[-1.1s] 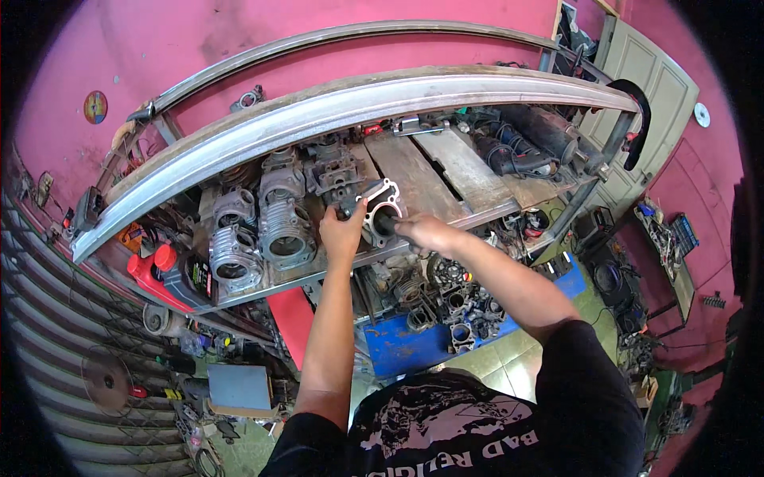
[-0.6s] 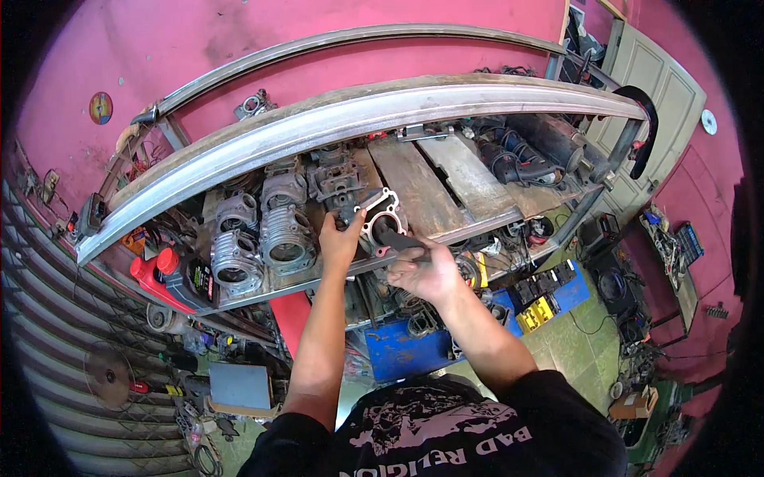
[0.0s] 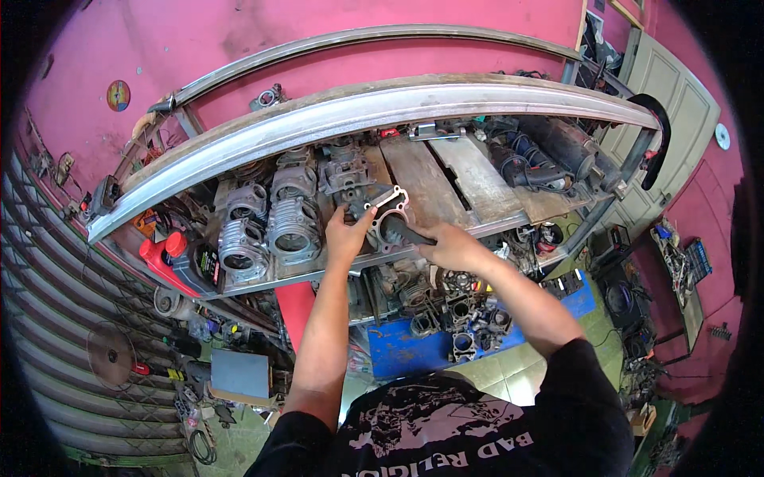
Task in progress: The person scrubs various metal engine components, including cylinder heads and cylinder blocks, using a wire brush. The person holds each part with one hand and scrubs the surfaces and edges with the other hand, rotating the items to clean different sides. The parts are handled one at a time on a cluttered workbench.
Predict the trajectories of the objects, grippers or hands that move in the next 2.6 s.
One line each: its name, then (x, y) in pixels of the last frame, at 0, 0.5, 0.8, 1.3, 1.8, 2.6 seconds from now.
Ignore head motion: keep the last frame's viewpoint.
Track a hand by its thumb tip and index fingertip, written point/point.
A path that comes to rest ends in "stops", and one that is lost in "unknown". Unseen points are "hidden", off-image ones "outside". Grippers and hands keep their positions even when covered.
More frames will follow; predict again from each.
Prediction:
metal engine cylinder block: (382, 218) (385, 213) (390, 212) (385, 216) (382, 217) (370, 206)
dark wire brush: (408, 234) (408, 226) (404, 223) (475, 172) (430, 189) hidden
left hand: (378, 209)/(360, 206) (376, 204)/(356, 200) (383, 205)/(364, 205) (373, 210)/(354, 212) (373, 213)/(357, 219) (366, 236)/(346, 203)
right hand: (424, 247)/(416, 234) (439, 237)/(442, 237) (432, 239)/(414, 233) (494, 207)/(486, 181) (453, 222)/(437, 203) (403, 222)/(384, 182)

